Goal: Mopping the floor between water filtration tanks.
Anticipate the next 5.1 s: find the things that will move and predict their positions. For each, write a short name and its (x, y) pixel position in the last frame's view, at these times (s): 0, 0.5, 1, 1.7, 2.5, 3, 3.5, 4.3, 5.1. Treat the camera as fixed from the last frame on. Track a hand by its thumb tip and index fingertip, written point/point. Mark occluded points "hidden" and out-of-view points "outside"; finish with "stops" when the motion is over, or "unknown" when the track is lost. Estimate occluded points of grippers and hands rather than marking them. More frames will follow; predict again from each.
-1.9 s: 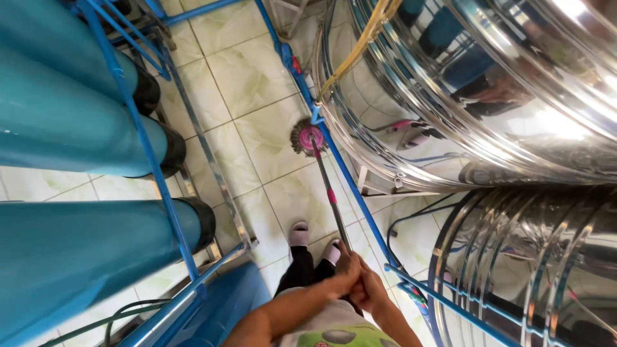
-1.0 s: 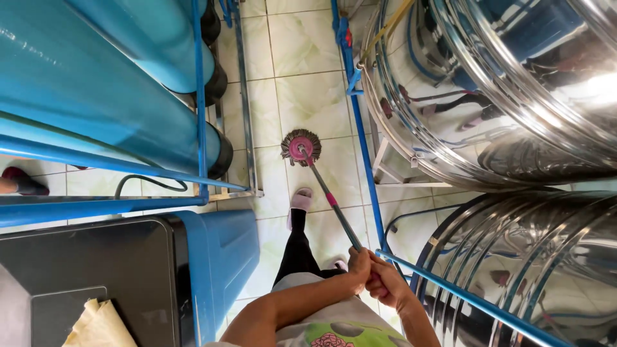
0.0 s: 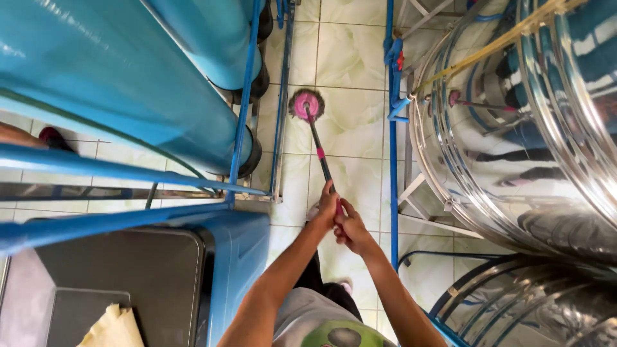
pink and gray spin mop: (320, 152) (337, 167) (323, 92) (325, 149) (313, 157) (324, 159) (318, 110) (322, 26) outside
left hand: (337, 194)/(331, 180) (360, 193)/(365, 200) (342, 122)/(345, 127) (356, 186)/(357, 190) (339, 199)/(341, 204) (344, 198)/(349, 208) (341, 141)/(345, 152) (337, 69)/(340, 76) (339, 10)/(341, 15)
right hand: (337, 218)/(340, 198) (367, 211)/(365, 195) (345, 124)/(343, 112) (361, 199)/(355, 184) (338, 217)/(336, 201) (338, 217)/(343, 197) (342, 143)/(336, 135) (338, 56)/(335, 52) outside

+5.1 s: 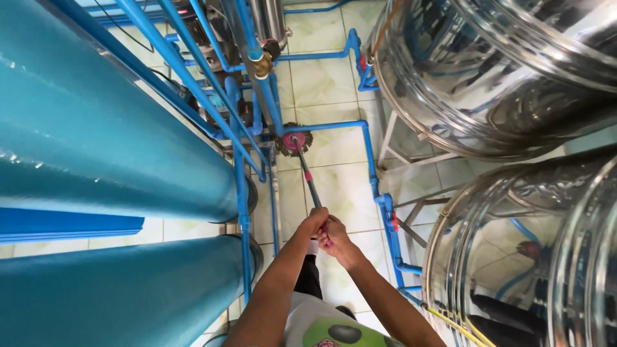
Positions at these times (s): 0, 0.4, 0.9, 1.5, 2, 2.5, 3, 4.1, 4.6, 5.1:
pink and gray spin mop: (308, 175) (346, 216) (371, 214) (381, 164) (422, 244) (415, 206) (394, 153) (381, 185) (367, 147) (388, 183)
left hand: (327, 216)/(331, 223) (368, 255)/(373, 263) (392, 250)/(397, 259) (393, 193)/(385, 189) (444, 293)/(432, 285) (431, 249)/(429, 250) (402, 183)/(399, 185) (403, 214)/(406, 222) (381, 175)/(382, 183) (401, 222)/(398, 226)
right hand: (325, 220)/(321, 220) (373, 270)/(371, 267) (403, 264)/(395, 257) (400, 201)/(396, 196) (459, 305)/(453, 304) (441, 256)/(434, 252) (404, 185)/(403, 191) (406, 224)/(403, 218) (381, 182)/(383, 179) (406, 229)/(401, 223)

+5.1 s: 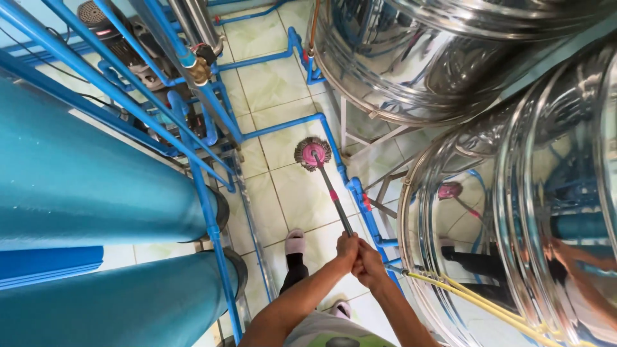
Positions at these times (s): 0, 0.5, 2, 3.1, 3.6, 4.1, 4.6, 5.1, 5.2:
pink and gray spin mop: (334, 195) (328, 167) (347, 222) (304, 153) (312, 128) (308, 84) (303, 77) (305, 126) (303, 126)
left hand: (355, 231)/(354, 235) (343, 198)/(342, 204) (377, 260)/(372, 267) (347, 194)/(345, 209) (328, 164)/(333, 170) (317, 114)/(318, 120) (312, 109)/(312, 113) (317, 160)/(315, 162) (315, 161)/(312, 163)
right hand: (357, 241)/(352, 235) (343, 207)/(341, 203) (374, 270)/(371, 270) (342, 215)/(337, 200) (327, 168)/(324, 166) (316, 125)/(316, 120) (311, 114)/(311, 111) (319, 165)/(315, 162) (317, 167)/(313, 165)

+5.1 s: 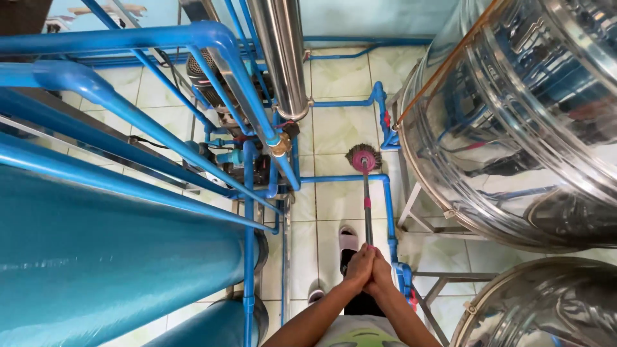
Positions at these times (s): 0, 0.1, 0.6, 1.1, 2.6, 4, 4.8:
pink and gray spin mop: (367, 202) (365, 202) (363, 153) (350, 138) (341, 186) (362, 95) (354, 67)
left hand: (371, 247)/(367, 243) (368, 249)/(364, 244) (364, 192)/(362, 191) (343, 184)/(353, 194) (363, 221)/(365, 228) (406, 138)/(400, 141) (366, 91)/(366, 95)
right hand: (371, 248)/(367, 243) (368, 249)/(364, 245) (366, 193)/(361, 193) (347, 183)/(354, 173) (366, 229)/(360, 225) (401, 150)/(406, 147) (367, 106)/(364, 107)

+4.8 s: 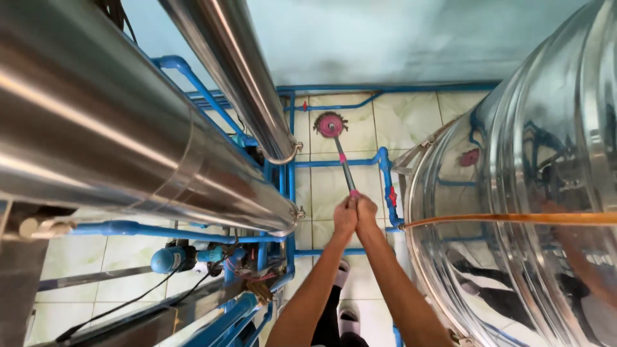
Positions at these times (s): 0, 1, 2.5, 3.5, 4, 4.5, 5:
pink and gray spin mop: (342, 158) (410, 124) (352, 159) (345, 188) (347, 175) (312, 163) (325, 188)
left hand: (354, 199)/(355, 199) (365, 195)/(367, 198) (358, 200)/(360, 194) (358, 229)/(360, 222) (344, 216)/(346, 224) (330, 206)/(334, 210) (347, 220)/(352, 228)
right hand: (358, 200)/(355, 198) (398, 147)/(398, 151) (359, 201)/(359, 196) (361, 232)/(358, 226) (345, 218)/(344, 218) (329, 206)/(326, 202) (354, 231)/(349, 227)

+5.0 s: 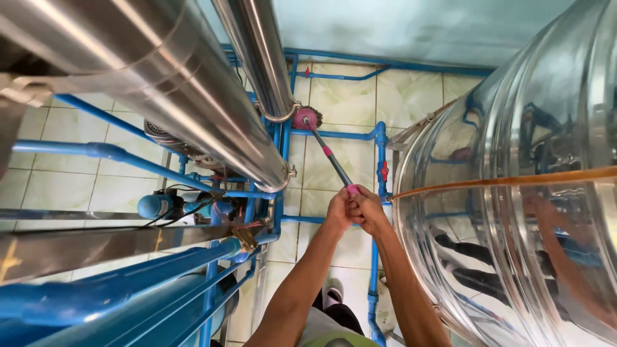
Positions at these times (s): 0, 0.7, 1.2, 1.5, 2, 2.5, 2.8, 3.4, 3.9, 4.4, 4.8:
pink and gray spin mop: (328, 151) (342, 207) (324, 230) (312, 200) (309, 210) (316, 286) (315, 294) (337, 249) (372, 283) (362, 274) (338, 320)
left hand: (345, 187)/(350, 194) (387, 240)/(399, 244) (349, 268)/(355, 270) (329, 240)/(333, 244) (329, 252)/(323, 240) (360, 319)/(339, 304) (353, 341)/(353, 329) (364, 301)/(346, 277) (366, 340)/(368, 336) (338, 333)/(336, 325) outside
right hand: (353, 195)/(348, 190) (401, 263)/(390, 254) (354, 279)/(349, 272) (331, 248)/(327, 242) (330, 263)/(326, 254) (356, 340)/(351, 337) outside (359, 319)/(360, 310) outside/(366, 333) outside outside

